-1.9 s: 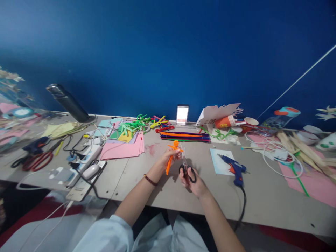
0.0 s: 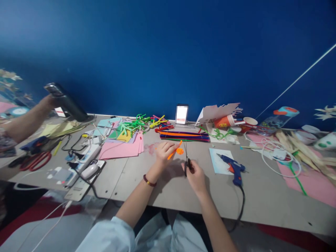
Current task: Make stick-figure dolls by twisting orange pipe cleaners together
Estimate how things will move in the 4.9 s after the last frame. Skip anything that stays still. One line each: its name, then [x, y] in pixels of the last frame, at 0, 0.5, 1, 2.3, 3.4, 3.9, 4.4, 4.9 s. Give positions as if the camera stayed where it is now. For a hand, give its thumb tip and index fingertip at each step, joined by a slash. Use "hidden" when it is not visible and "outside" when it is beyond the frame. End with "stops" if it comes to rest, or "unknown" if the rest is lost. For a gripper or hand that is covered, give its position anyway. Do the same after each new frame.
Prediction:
orange pipe cleaner stick figure: [176, 151] [180, 158] [182, 160] [174, 148] [179, 151] [180, 147] stops
black-handled scissors: [187, 162] [187, 162] [189, 165] [191, 161] [191, 161] [186, 154] stops
left hand: [175, 149]/[179, 147] [182, 153]/[183, 153] [184, 156]/[184, 154] [169, 143]/[178, 138] [171, 148]/[182, 140] [177, 147]/[180, 142] [180, 147]/[178, 148] [179, 148]/[179, 148]
right hand: [183, 165]/[188, 170] [184, 165]/[187, 170] [186, 166]/[188, 171] [189, 164]/[192, 164] [188, 158]/[186, 156] [183, 150]/[182, 150] stops

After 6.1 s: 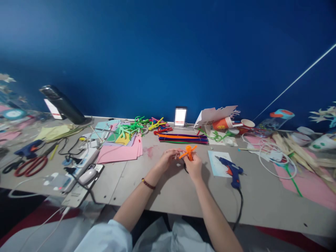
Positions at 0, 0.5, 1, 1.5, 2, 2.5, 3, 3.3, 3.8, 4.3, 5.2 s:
orange pipe cleaner stick figure: [188, 153] [190, 152] [186, 153] [171, 144] [164, 145] [164, 145] [164, 145] [162, 144] stops
left hand: [178, 153]/[182, 152] [183, 157]/[185, 153] [186, 159]/[186, 154] [167, 143]/[166, 143] [163, 141]/[163, 142] [163, 140]/[163, 142] [164, 141]/[166, 141] [161, 140]/[161, 140] [157, 138]/[158, 139] stops
right hand: [186, 154]/[184, 154] [188, 154]/[188, 156] [183, 158]/[181, 156] [185, 155]/[182, 156] [191, 144]/[190, 149] [180, 144]/[179, 138] [178, 150]/[177, 152] [196, 140]/[195, 141] [199, 138]/[198, 141] [194, 135]/[193, 137] [195, 145]/[193, 142]

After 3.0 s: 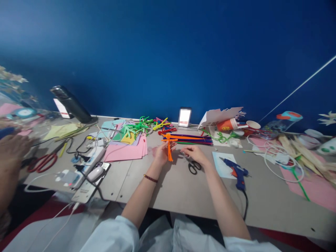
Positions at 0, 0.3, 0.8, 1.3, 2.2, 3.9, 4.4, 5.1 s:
orange pipe cleaner stick figure: [169, 145] [166, 144] [163, 143] [165, 142] [165, 143] [179, 144] [188, 141] [181, 139]
long orange pipe cleaner: hidden hidden hidden hidden hidden hidden [180, 136] [201, 122]
left hand: [169, 141]/[170, 141] [166, 140]/[166, 140] [162, 138]/[163, 139] [163, 138]/[164, 138] [164, 137]/[165, 139] [183, 148]/[181, 149] [188, 145]/[186, 144] [182, 139]/[182, 142]
right hand: [183, 150]/[181, 152] [201, 141]/[199, 142] [204, 138]/[202, 141] [199, 136]/[197, 138] [200, 146]/[197, 143] [190, 136]/[188, 138] [192, 133]/[189, 134] [200, 122]/[200, 118]

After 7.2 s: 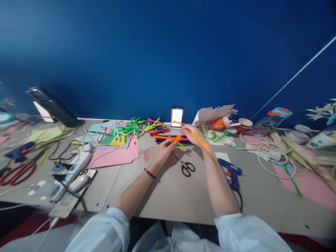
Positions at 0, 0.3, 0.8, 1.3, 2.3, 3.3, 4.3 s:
long orange pipe cleaner: [195, 137] [205, 136] [195, 108] [175, 109] [159, 118] [166, 115] [173, 119]
left hand: [177, 142]/[175, 144] [173, 140]/[172, 142] [174, 141]/[173, 143] [181, 146]/[179, 146] [179, 145]/[179, 146] [181, 146]/[181, 148] [181, 146]/[181, 148]
right hand: [182, 130]/[181, 132] [185, 125]/[183, 124] [185, 122]/[183, 126] [178, 128]/[176, 130] [178, 139]/[173, 136] [178, 138]/[176, 138] [178, 141]/[179, 142]

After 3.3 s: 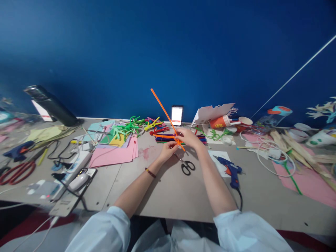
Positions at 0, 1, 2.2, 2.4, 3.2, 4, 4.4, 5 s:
long orange pipe cleaner: [166, 113] [172, 118] [175, 114] [173, 115] [171, 112] [160, 112] [164, 112] [165, 112]

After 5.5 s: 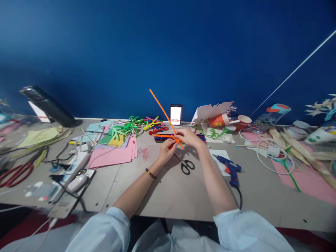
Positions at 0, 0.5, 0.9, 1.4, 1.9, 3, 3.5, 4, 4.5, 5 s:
orange pipe cleaner stick figure: [177, 141] [178, 141] [177, 142] [177, 142] [177, 139] [172, 142] [174, 144] [174, 145] [171, 144] [171, 144]
long orange pipe cleaner: [164, 112] [163, 112] [165, 114] [169, 118] [171, 130] [180, 136] [182, 136] [182, 140] [188, 144] [196, 166]
left hand: [178, 143]/[179, 144] [177, 143]/[179, 144] [176, 144]/[179, 144] [176, 145]/[179, 145] [176, 142]/[179, 142] [170, 145]/[174, 144] [172, 147]/[175, 146] [172, 147]/[175, 148] [169, 146]/[172, 146] [168, 147]/[171, 145]
right hand: [175, 136]/[177, 139] [175, 136]/[176, 139] [175, 137]/[176, 139] [175, 136]/[173, 131] [175, 132]/[172, 136] [176, 145]/[172, 144] [176, 150]/[173, 144] [175, 151]/[171, 150] [173, 153]/[169, 153] [173, 154]/[168, 151]

